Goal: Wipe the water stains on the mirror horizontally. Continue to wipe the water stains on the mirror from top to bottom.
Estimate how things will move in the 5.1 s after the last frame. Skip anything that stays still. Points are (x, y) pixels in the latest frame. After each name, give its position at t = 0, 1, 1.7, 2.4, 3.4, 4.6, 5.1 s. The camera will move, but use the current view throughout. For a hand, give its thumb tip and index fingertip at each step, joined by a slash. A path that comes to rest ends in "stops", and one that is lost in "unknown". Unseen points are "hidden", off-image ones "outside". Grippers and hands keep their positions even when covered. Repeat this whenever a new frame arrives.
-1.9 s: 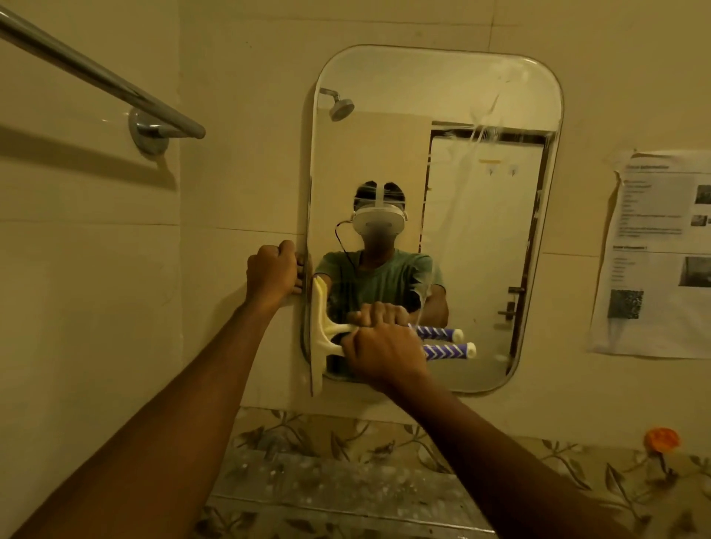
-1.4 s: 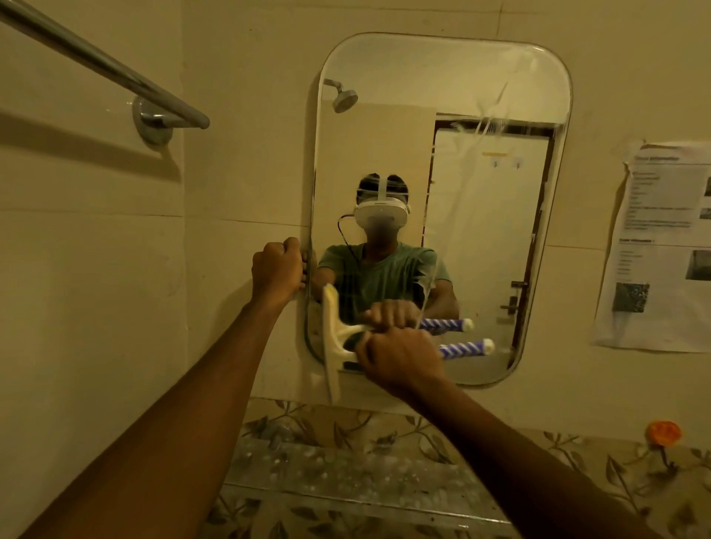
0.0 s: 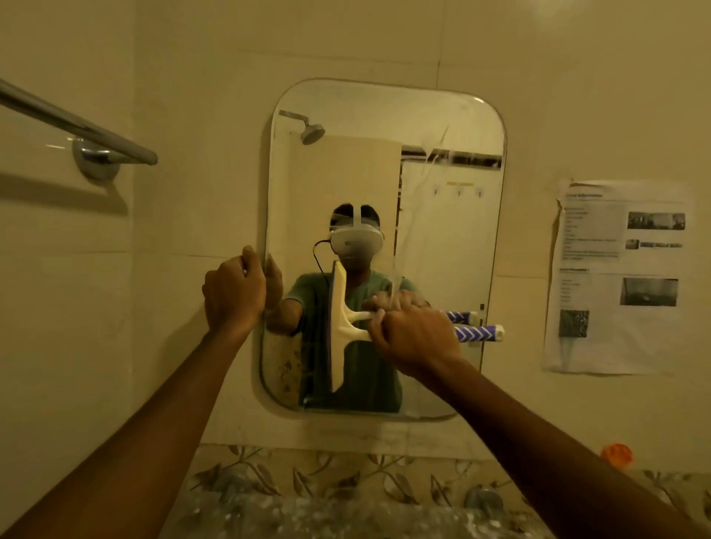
white squeegee with blue striped handle: (373, 335) (452, 315) (469, 128) (474, 124) (437, 227) (451, 229) (465, 147)
left hand: (245, 247)/(255, 282) (253, 173)/(262, 208) (262, 144)/(270, 170) (258, 137)/(273, 177) (260, 145)/(270, 174) (261, 175)/(263, 201) (261, 178)/(265, 205)
right hand: (373, 313)/(377, 311) (447, 299)/(439, 295) (463, 104)/(455, 135) (466, 103)/(457, 135) (427, 221)/(421, 244) (441, 229)/(432, 245) (457, 133)/(442, 168)

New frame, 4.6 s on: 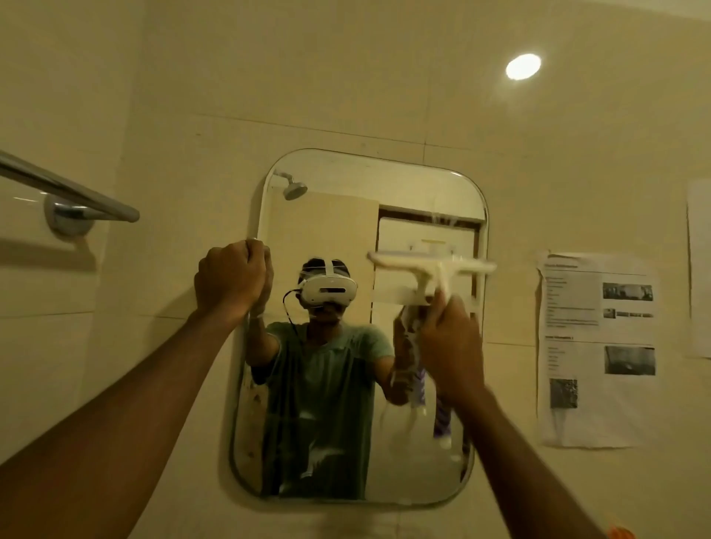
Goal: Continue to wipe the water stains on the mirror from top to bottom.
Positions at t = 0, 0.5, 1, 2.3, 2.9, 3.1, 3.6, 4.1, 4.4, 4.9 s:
white squeegee with blue striped handle: (442, 296) (454, 218) (440, 235) (450, 359) (415, 368) (388, 465) (382, 424) (361, 359) (331, 482) (324, 503)
left hand: (249, 234)/(249, 259) (249, 237)/(251, 263) (250, 238)/(258, 263) (249, 308)/(241, 345) (245, 316)/(240, 356) (246, 317)/(240, 358) (247, 317)/(239, 360) (233, 311)/(239, 357) stops
right hand: (432, 295)/(423, 310) (446, 205)/(432, 235) (431, 215)/(418, 244) (447, 350)/(432, 376) (411, 356)/(395, 388) (380, 465)/(365, 492) (375, 422)/(361, 451) (354, 346)/(345, 370) (321, 482)/(314, 502) (310, 505)/(303, 529)

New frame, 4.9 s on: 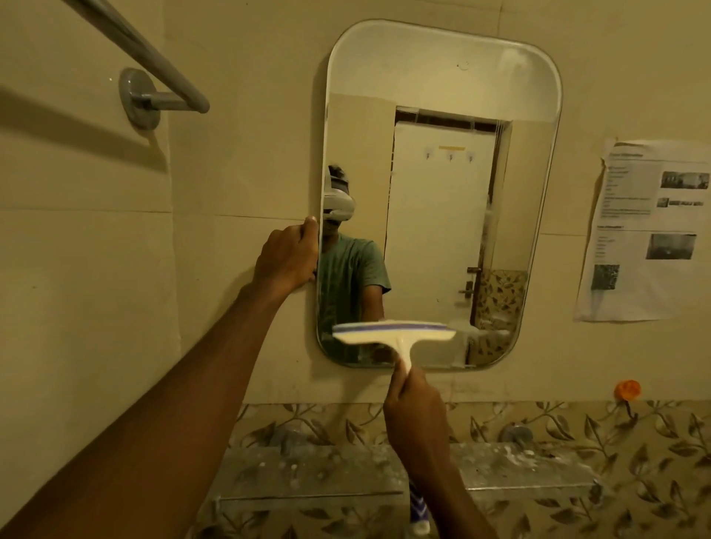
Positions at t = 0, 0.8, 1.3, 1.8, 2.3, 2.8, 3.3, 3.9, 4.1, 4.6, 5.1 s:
white squeegee with blue striped handle: (404, 363) (353, 344) (400, 354) (460, 381) (433, 355) (407, 343) (467, 329) (482, 349) (485, 308) (502, 321) (513, 341)
left hand: (309, 212)/(316, 254) (307, 232)/(316, 269) (307, 243)/(317, 275) (304, 250)/(318, 277) (302, 250)/(316, 278) (299, 257)/(312, 277) (295, 259)/(309, 277) (296, 259)/(304, 275) (296, 259)/(304, 276) (295, 261)/(309, 279) (295, 283)/(310, 302)
right hand: (394, 364)/(387, 382) (340, 340)/(366, 357) (395, 354)/(415, 373) (460, 366)/(476, 387) (440, 342)/(438, 362) (411, 329)/(415, 350) (473, 322)/(460, 347) (473, 338)/(463, 358) (478, 294)/(465, 310) (496, 307)/(481, 331) (511, 327)/(493, 355)

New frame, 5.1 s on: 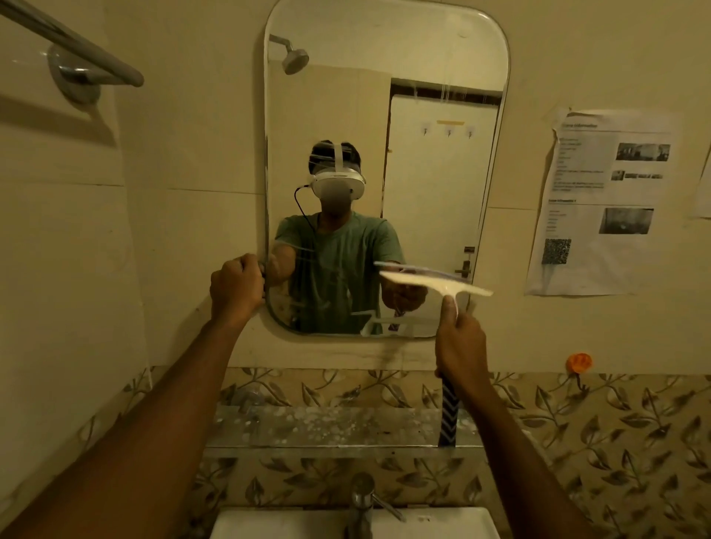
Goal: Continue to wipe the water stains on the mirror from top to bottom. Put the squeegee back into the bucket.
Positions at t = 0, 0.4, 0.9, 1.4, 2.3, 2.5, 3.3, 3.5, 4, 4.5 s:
white squeegee with blue striped handle: (450, 311) (409, 332) (382, 351) (371, 343) (451, 359) (476, 368) (513, 405) (541, 429) outside outside
left hand: (246, 255)/(263, 273) (247, 257)/(264, 274) (249, 259)/(266, 274) (244, 278)/(262, 285) (276, 330)/(295, 329) (279, 331)/(297, 329) (405, 357)/(397, 355) (438, 402)/(424, 382) outside/(572, 524) outside
right hand: (448, 298)/(432, 325) (404, 320)/(389, 348) (374, 344)/(365, 363) (357, 335)/(382, 359) (443, 350)/(467, 376) (468, 364)/(487, 387) (510, 387)/(504, 414) (542, 410)/(527, 429) outside outside

